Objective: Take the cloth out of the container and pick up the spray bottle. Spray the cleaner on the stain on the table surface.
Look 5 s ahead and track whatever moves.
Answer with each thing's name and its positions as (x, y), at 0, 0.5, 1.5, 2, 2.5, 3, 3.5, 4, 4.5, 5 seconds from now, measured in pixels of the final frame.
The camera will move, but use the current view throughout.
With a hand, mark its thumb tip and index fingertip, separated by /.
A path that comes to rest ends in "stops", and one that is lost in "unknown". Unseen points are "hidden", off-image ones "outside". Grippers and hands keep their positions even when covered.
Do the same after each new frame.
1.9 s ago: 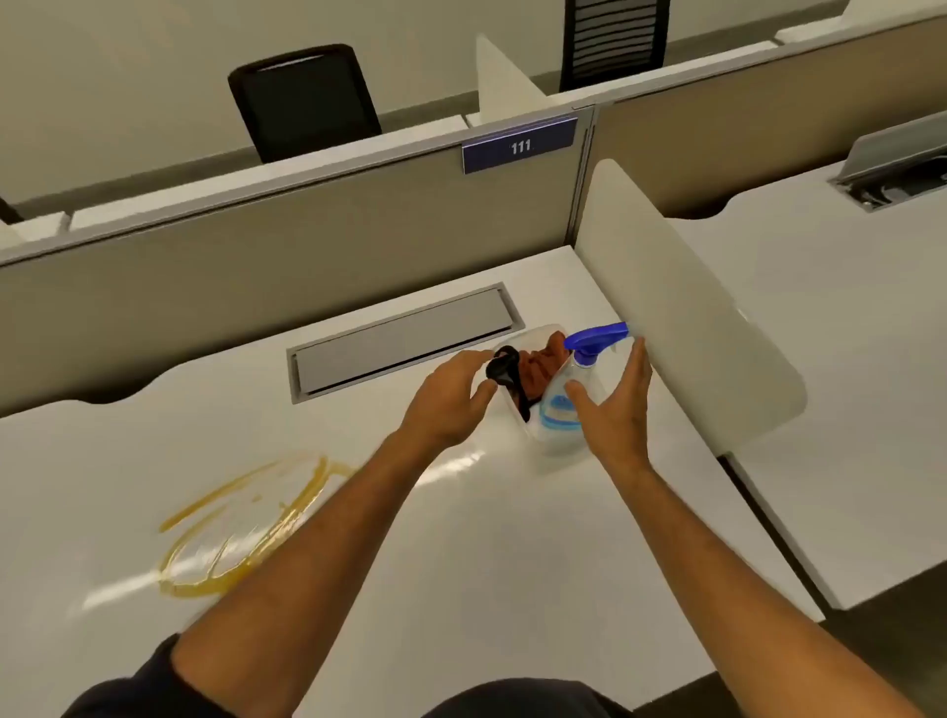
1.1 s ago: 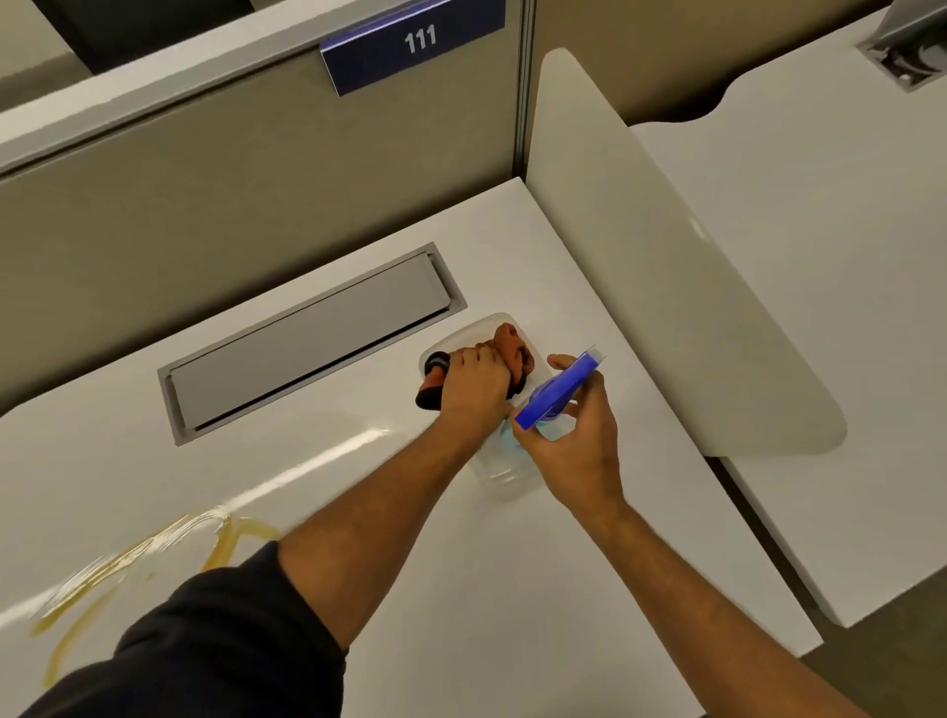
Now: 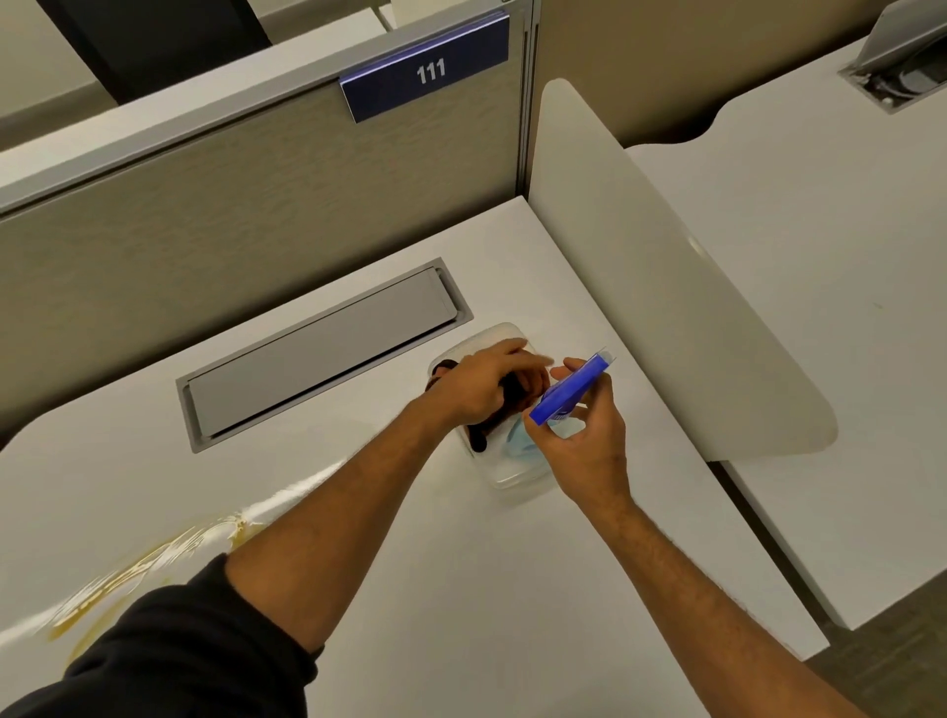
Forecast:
orange cloth with black trim: (509, 392) (506, 390) (471, 381) (321, 511) outside outside outside outside outside outside
spray bottle with blue trigger head: (549, 415) (552, 405) (566, 422) (501, 529) (352, 633) outside outside outside outside outside
left hand: (509, 387)/(542, 362) (534, 365)/(524, 363) (454, 363)/(481, 322) (263, 426)/(319, 371) outside outside/(23, 674) outside outside outside outside
right hand: (523, 416)/(575, 365) (528, 403)/(580, 354) (538, 411)/(572, 355) (434, 515)/(471, 451) (245, 614)/(276, 576) outside outside outside outside outside

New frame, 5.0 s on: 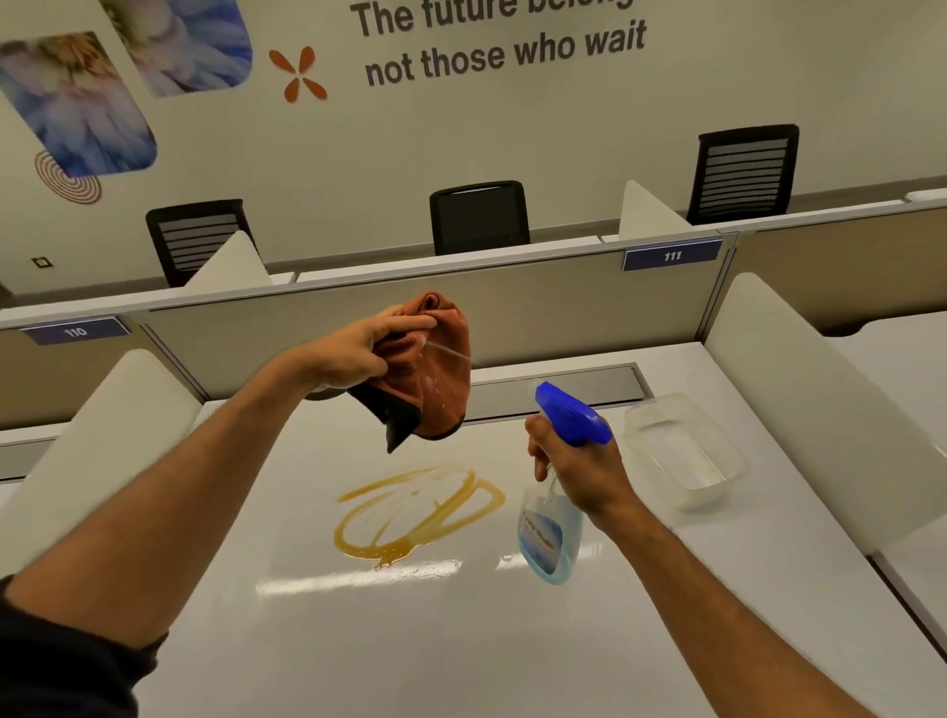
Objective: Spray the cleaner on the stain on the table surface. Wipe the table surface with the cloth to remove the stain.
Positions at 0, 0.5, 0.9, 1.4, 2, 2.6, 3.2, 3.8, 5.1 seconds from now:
orange cloth with black trim: (425, 375) (436, 377) (446, 377) (468, 398) (497, 430) (462, 495) (433, 412) (457, 480) (347, 521)
spray bottle with blue trigger head: (556, 491) (577, 508) (576, 507) (635, 522) (556, 536) stops
left hand: (385, 374)/(438, 327) (401, 376)/(452, 332) (412, 376)/(464, 333) (434, 399)/(486, 354) (467, 427)/(514, 389) (428, 470)/(488, 449) (406, 410)/(432, 385) (420, 485)/(427, 480) (307, 501)/(303, 475)
right hand: (536, 419)/(533, 435) (558, 425)/(560, 444) (547, 438)/(553, 450) (607, 476)/(620, 467) (650, 532)/(680, 464) (472, 452)/(474, 392) (463, 399)/(456, 395) (468, 479)/(473, 477) (317, 538)/(326, 502)

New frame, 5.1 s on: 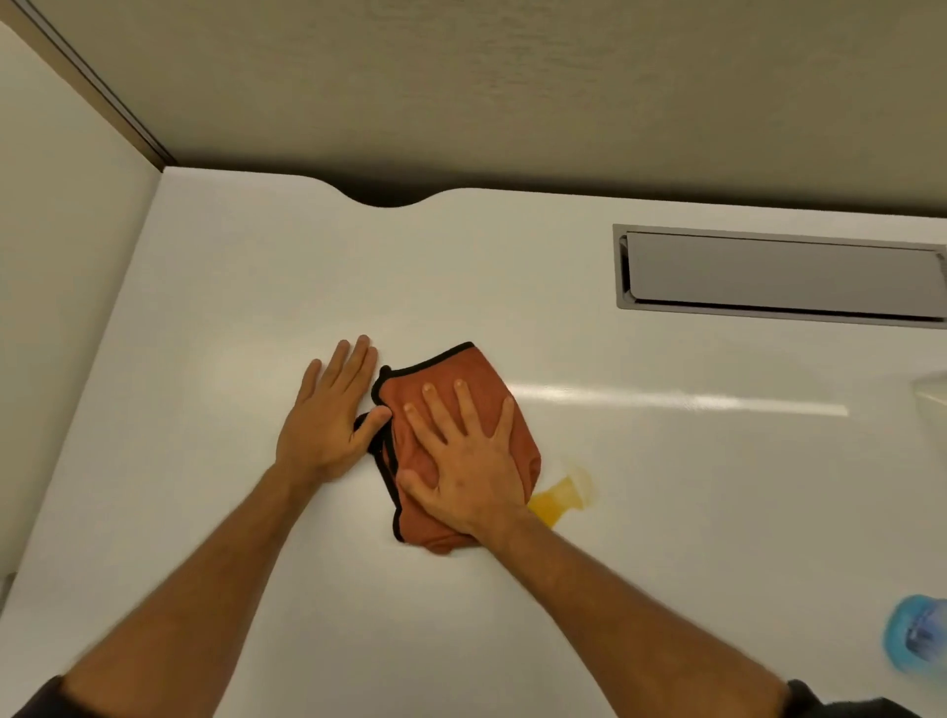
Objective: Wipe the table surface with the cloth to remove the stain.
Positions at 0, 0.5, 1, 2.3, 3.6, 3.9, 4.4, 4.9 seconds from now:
orange cloth with black trim: (451, 447) (640, 517) (530, 368) (526, 404) (513, 411) (509, 415) (517, 436) (510, 450)
left hand: (384, 403)/(368, 350) (402, 457)/(379, 394) (402, 454)/(374, 390) (387, 450)/(376, 390) (385, 451)/(372, 389) (374, 437)/(349, 384) (463, 472)/(482, 389) (509, 477)/(513, 417)
right hand: (407, 470)/(414, 408) (593, 520)/(623, 463) (486, 365)/(511, 323) (480, 411)/(501, 362) (459, 421)/(485, 366) (563, 414)/(590, 356) (550, 495)/(560, 426) (525, 491)/(531, 433)

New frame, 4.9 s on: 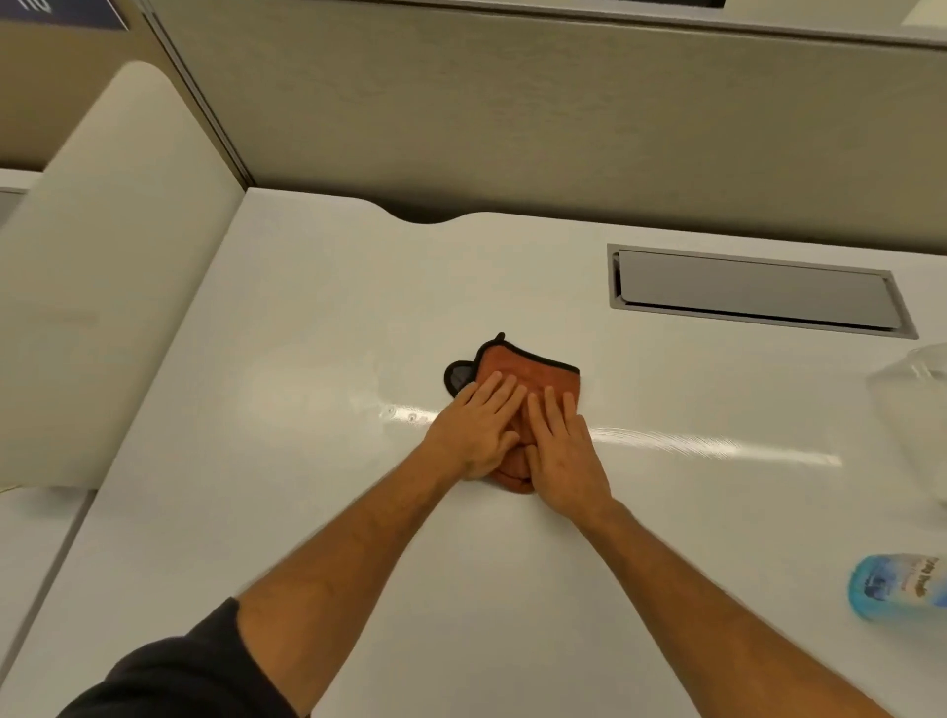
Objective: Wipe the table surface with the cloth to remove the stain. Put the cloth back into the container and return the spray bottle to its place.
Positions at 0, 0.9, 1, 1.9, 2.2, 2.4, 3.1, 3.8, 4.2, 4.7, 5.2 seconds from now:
orange cloth with black trim: (518, 410) (429, 464) (441, 476) outside outside outside outside outside outside stops
spray bottle with blue trigger head: (907, 588) (907, 588) (907, 588) (907, 588) (907, 588) (907, 588) (907, 588) (907, 588) (907, 588) (942, 565) outside
left hand: (516, 430)/(522, 384) (439, 513)/(417, 442) (441, 517)/(433, 459) outside outside outside outside outside outside outside outside
right hand: (529, 444)/(536, 397) (464, 490)/(448, 469) (478, 497)/(461, 476) outside outside outside outside outside outside outside outside

